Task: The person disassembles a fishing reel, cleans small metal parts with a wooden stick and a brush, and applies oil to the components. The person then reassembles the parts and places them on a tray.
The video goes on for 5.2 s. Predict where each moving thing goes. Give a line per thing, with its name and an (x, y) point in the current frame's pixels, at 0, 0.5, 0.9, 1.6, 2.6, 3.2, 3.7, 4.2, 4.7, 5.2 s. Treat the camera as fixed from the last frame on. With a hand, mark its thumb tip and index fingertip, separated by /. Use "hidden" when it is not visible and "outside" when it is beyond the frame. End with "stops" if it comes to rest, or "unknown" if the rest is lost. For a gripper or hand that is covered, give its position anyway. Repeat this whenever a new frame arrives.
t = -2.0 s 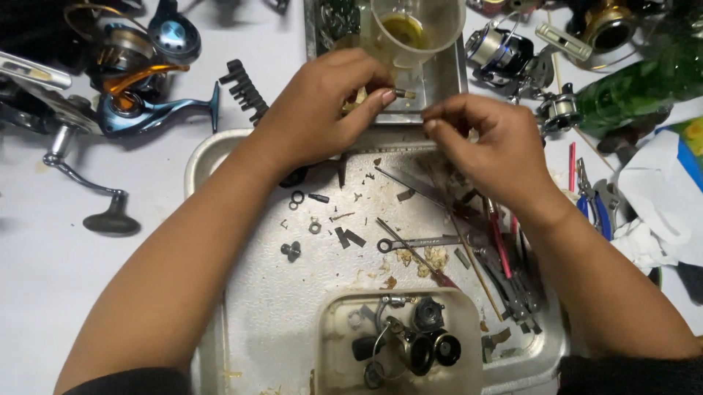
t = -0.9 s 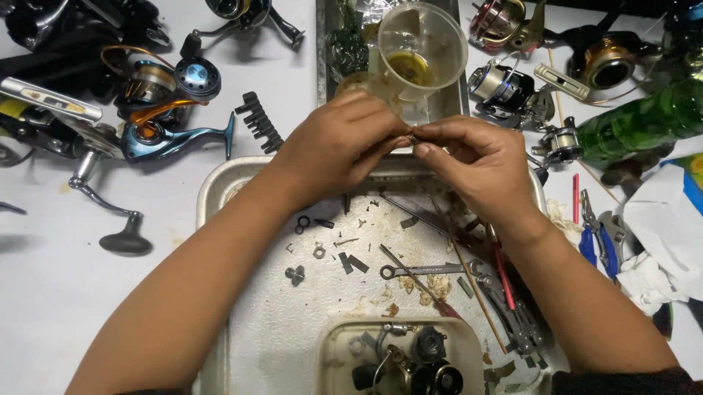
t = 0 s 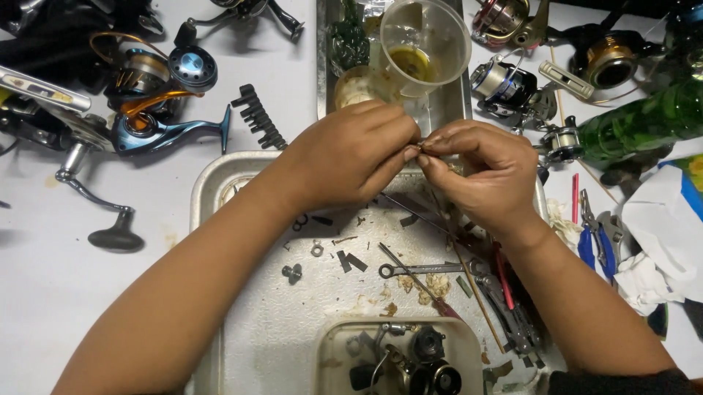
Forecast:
small brass gear shaft: (417, 145) (419, 151) hidden hidden hidden (420, 163) (418, 165) (415, 167) (419, 167) (423, 166)
small dark sandpaper piece: (424, 148) (426, 155) (423, 160) hidden hidden (427, 166) stops
left hand: (413, 155)/(406, 150) (412, 158)/(400, 165) (415, 162)/(399, 166) (414, 171)/(390, 176) (417, 177)/(397, 178) (412, 172)/(403, 166) (417, 175)/(396, 184) (411, 176)/(407, 167) (416, 176)/(394, 180) (417, 174)/(401, 173)
right hand: (416, 161)/(431, 154) (420, 168)/(435, 161) (420, 168)/(434, 164) (418, 179)/(433, 177) (421, 183)/(440, 185) (427, 171)/(438, 173) (417, 181)/(439, 182) (425, 178)/(437, 175) (424, 177)/(444, 184) (427, 173)/(445, 180)

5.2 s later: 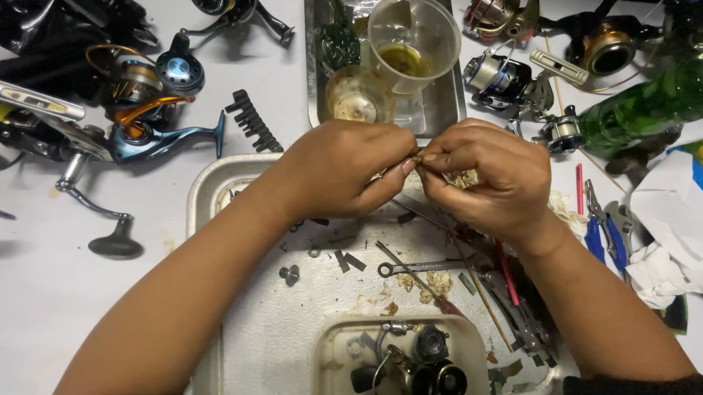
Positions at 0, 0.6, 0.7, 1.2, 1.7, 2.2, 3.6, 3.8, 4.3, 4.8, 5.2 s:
left hand: (407, 167)/(392, 168) (408, 169)/(402, 159) (408, 166)/(393, 168) (408, 161)/(392, 168) (416, 161)/(402, 167) (420, 159)/(418, 145) (412, 172)/(405, 167) (411, 174)/(397, 172) (412, 172)/(397, 173) (411, 171)/(403, 170) (413, 172)/(406, 166)
right hand: (417, 166)/(436, 172) (425, 168)/(433, 165) (422, 170)/(428, 166) (425, 168)/(438, 166) (426, 168)/(439, 164) (429, 162)/(442, 155) (423, 175)/(433, 163) stops

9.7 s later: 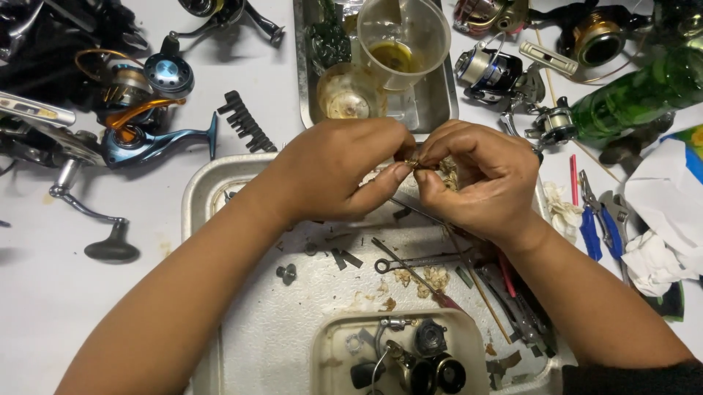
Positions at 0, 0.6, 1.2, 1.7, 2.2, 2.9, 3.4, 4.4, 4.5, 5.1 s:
small brass gear shaft: (409, 163) (410, 157) (408, 146) (407, 147) (407, 149) (408, 146) (410, 147) (411, 146) (412, 144) (414, 136)
small dark sandpaper piece: (418, 166) (418, 165) (435, 137) (426, 138) (425, 138) (416, 151) (418, 149) stops
left hand: (403, 170)/(394, 164) (406, 166)/(385, 176) (396, 149)/(376, 165) (396, 144)/(371, 169) (398, 145)/(374, 171) (402, 155)/(383, 166) (407, 152)/(397, 148) (409, 153)/(404, 147) (410, 152)/(398, 153) (408, 145)/(397, 147)
right hand: (416, 169)/(425, 160) (416, 168)/(425, 159) (439, 142)/(449, 130) (429, 146)/(438, 132) (430, 149)/(438, 133) (414, 160)/(422, 148) (416, 157)/(425, 148) (415, 155)/(423, 145) stops

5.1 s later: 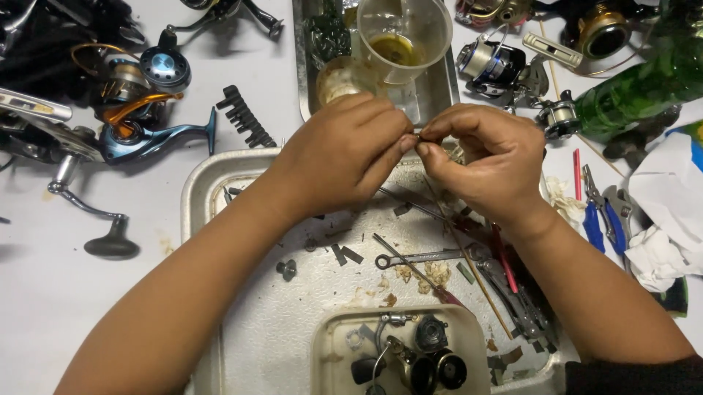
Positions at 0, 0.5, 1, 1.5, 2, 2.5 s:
small brass gear shaft: (415, 132) (413, 139) (413, 146) (413, 152) (400, 131) (388, 110)
small dark sandpaper piece: (421, 139) (420, 141) (419, 146) (418, 151) (431, 132) (443, 113)
left hand: (409, 140)/(398, 143) (399, 148)/(402, 137) (399, 150)/(387, 157) (402, 149)/(397, 146) (407, 152)/(385, 163) (384, 116)/(392, 106)
right hand: (419, 146)/(427, 135) (418, 151)/(426, 139) (420, 150)/(422, 152) (416, 156)/(428, 145) (417, 151)/(420, 148) (439, 120)/(441, 105)

